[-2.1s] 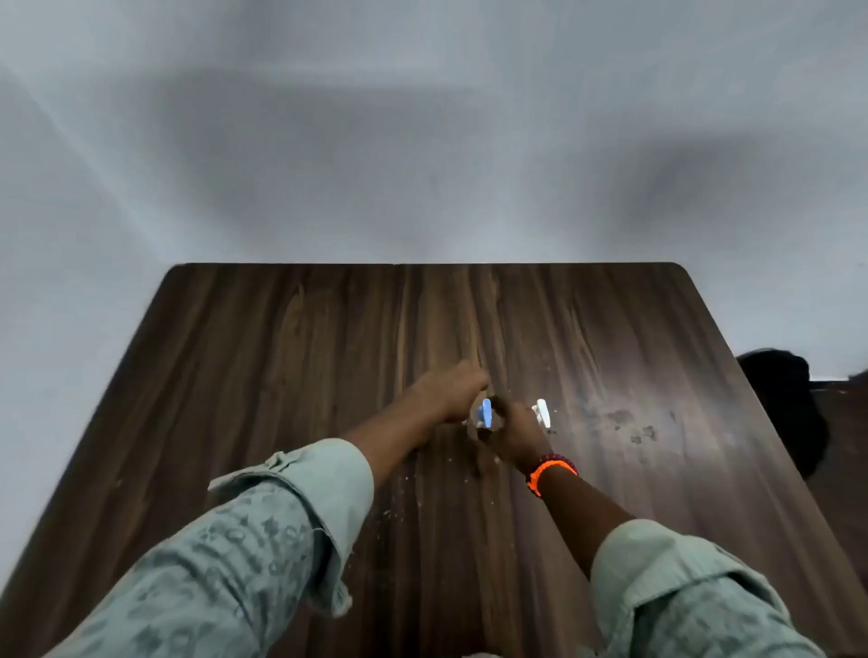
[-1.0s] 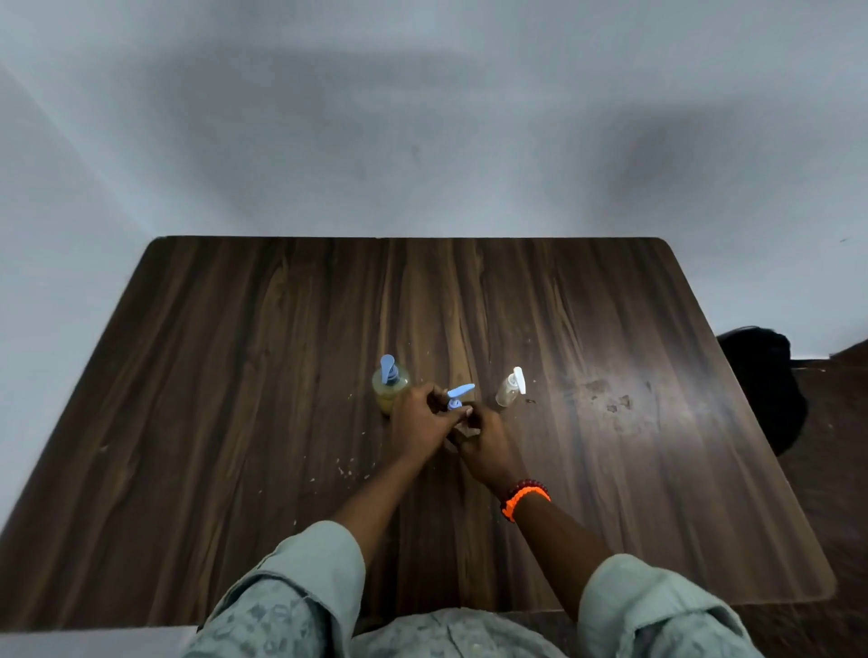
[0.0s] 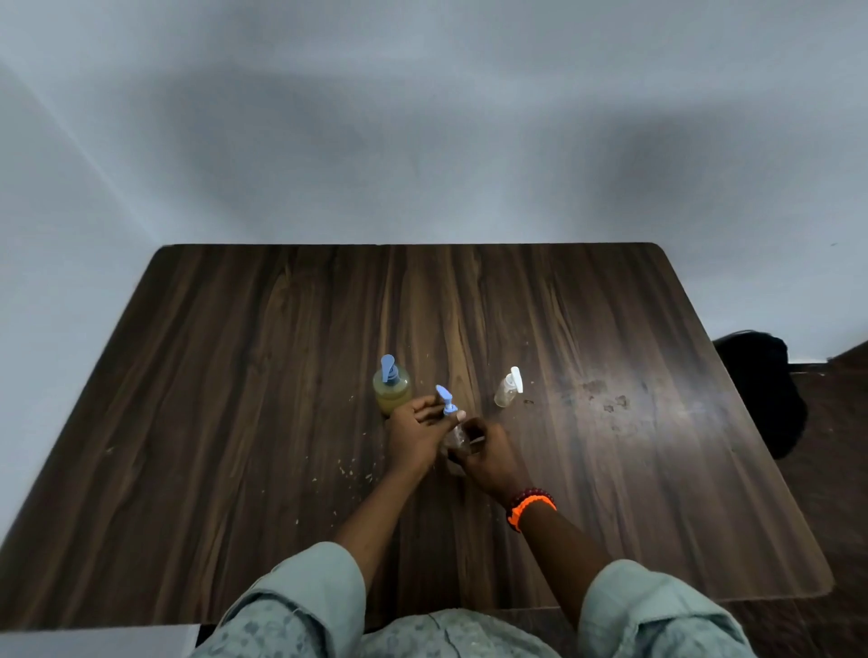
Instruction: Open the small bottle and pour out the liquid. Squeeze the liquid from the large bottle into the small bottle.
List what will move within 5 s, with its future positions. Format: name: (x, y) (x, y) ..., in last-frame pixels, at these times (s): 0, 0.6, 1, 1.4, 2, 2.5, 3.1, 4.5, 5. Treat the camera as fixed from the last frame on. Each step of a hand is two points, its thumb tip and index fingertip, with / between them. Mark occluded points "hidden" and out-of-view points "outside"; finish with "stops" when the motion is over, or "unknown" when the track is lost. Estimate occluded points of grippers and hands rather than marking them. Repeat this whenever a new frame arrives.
small clear plastic bottle: (457, 449) (456, 449) (444, 455) (419, 447) (374, 444) (381, 452) (414, 468) (424, 479) (418, 479)
small blue pump cap with tube: (448, 403) (407, 464) (382, 470) (355, 470) stops
large pump bottle of yellow liquid: (392, 387) (392, 387) (392, 387) (392, 387) (394, 388) (426, 411) (466, 452) (478, 544) (473, 548)
left hand: (459, 414)/(446, 396) (426, 471)/(408, 470) (411, 467)/(383, 470) (435, 463)/(420, 417) (392, 452)/(378, 428) (396, 469)/(385, 438) (424, 488)/(418, 452) (429, 502)/(432, 461) (420, 499)/(435, 459)
right hand: (445, 450)/(457, 436) (445, 447)/(458, 438) (428, 451)/(447, 437) (408, 441)/(425, 434) (390, 411)/(397, 367) (408, 431)/(415, 396) (457, 466)/(478, 413) (472, 460)/(439, 487) (460, 468)/(446, 519)

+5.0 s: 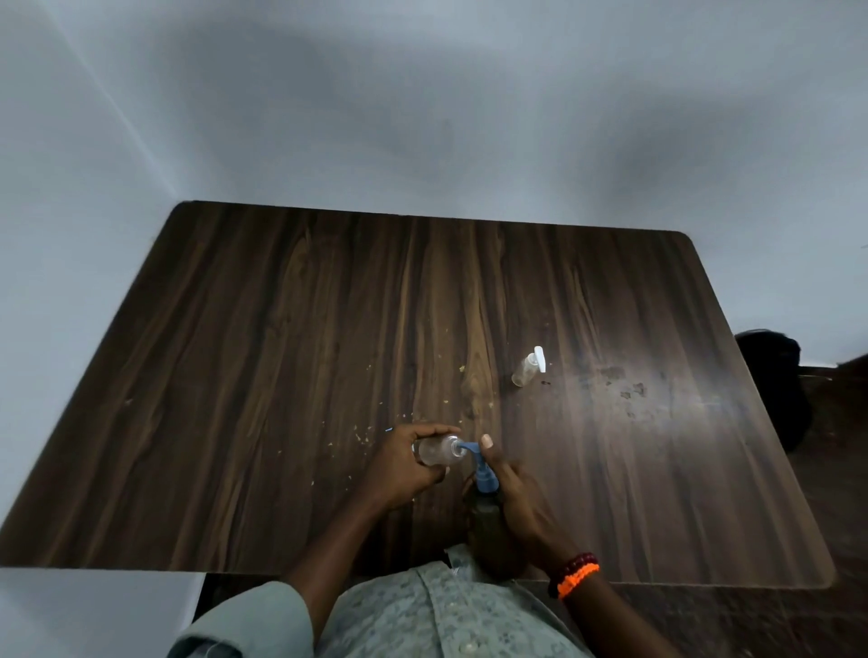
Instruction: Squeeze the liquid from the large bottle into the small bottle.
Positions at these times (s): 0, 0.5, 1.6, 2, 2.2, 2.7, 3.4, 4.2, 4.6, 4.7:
right hand: (486, 441)/(466, 490) (476, 437)/(471, 486) (478, 440)/(472, 482) (480, 440)/(471, 487) (477, 438)/(471, 488) (475, 437)/(468, 480) (478, 442)/(476, 474) stops

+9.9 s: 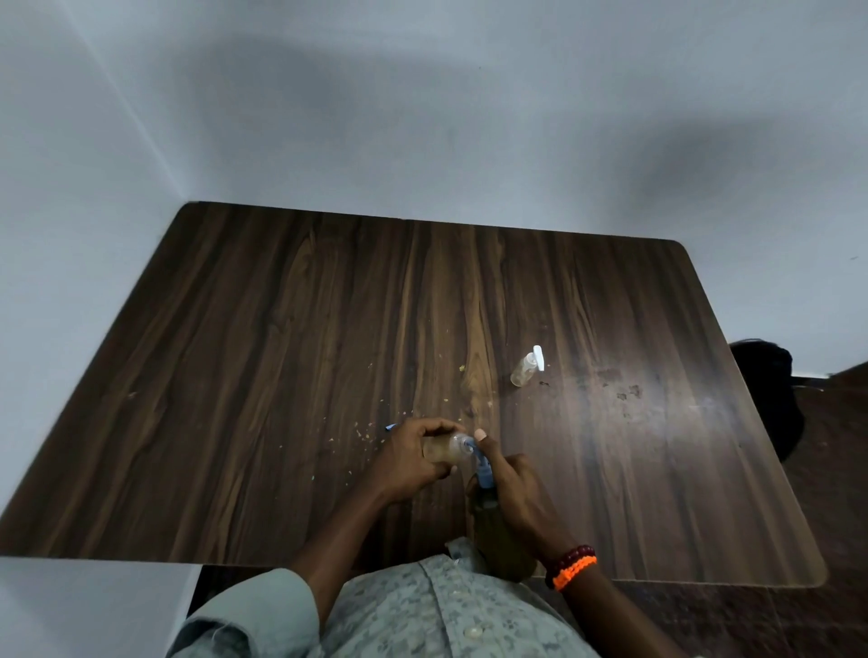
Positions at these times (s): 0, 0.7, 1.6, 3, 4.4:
small clear plastic bottle: (445, 448) (444, 446) (443, 442) (444, 445) (446, 467)
left hand: (451, 469)/(460, 430) (451, 466)/(459, 428) (450, 464)/(455, 425) (452, 466)/(457, 427) (451, 487)/(460, 451)
right hand: (478, 431)/(472, 485) (483, 435)/(478, 466) (482, 431)/(478, 463) (485, 433)/(480, 463) (457, 552)/(480, 460)

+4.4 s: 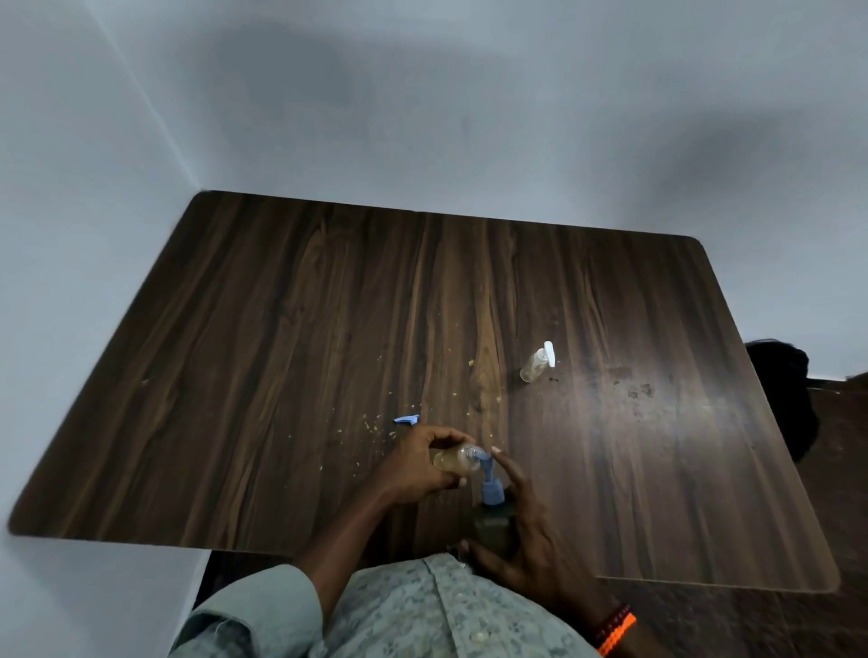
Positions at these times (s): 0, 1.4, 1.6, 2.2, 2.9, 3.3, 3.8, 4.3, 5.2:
right hand: (464, 544)/(490, 454) (461, 515)/(478, 439) (461, 519)/(476, 444) (462, 519)/(479, 442) (464, 527)/(482, 452) (463, 530)/(483, 452) (468, 529)/(485, 460) (462, 529)/(490, 441) (465, 528)/(489, 444)

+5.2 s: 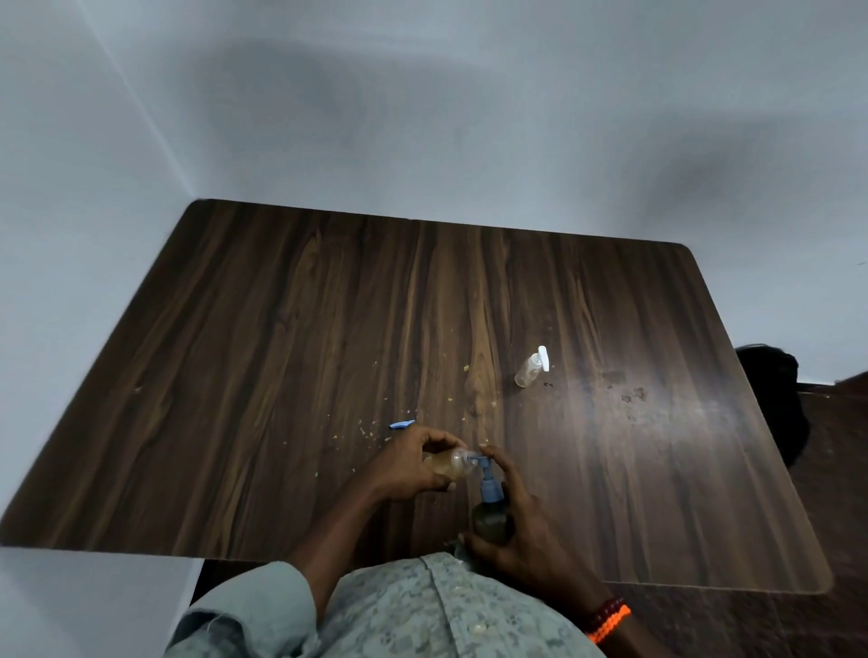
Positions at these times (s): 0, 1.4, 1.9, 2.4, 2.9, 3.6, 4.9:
right hand: (461, 534)/(484, 449) (464, 528)/(480, 465) (463, 527)/(483, 463) (462, 530)/(486, 452) (461, 532)/(485, 454) (466, 529)/(487, 467) (463, 521)/(485, 455)

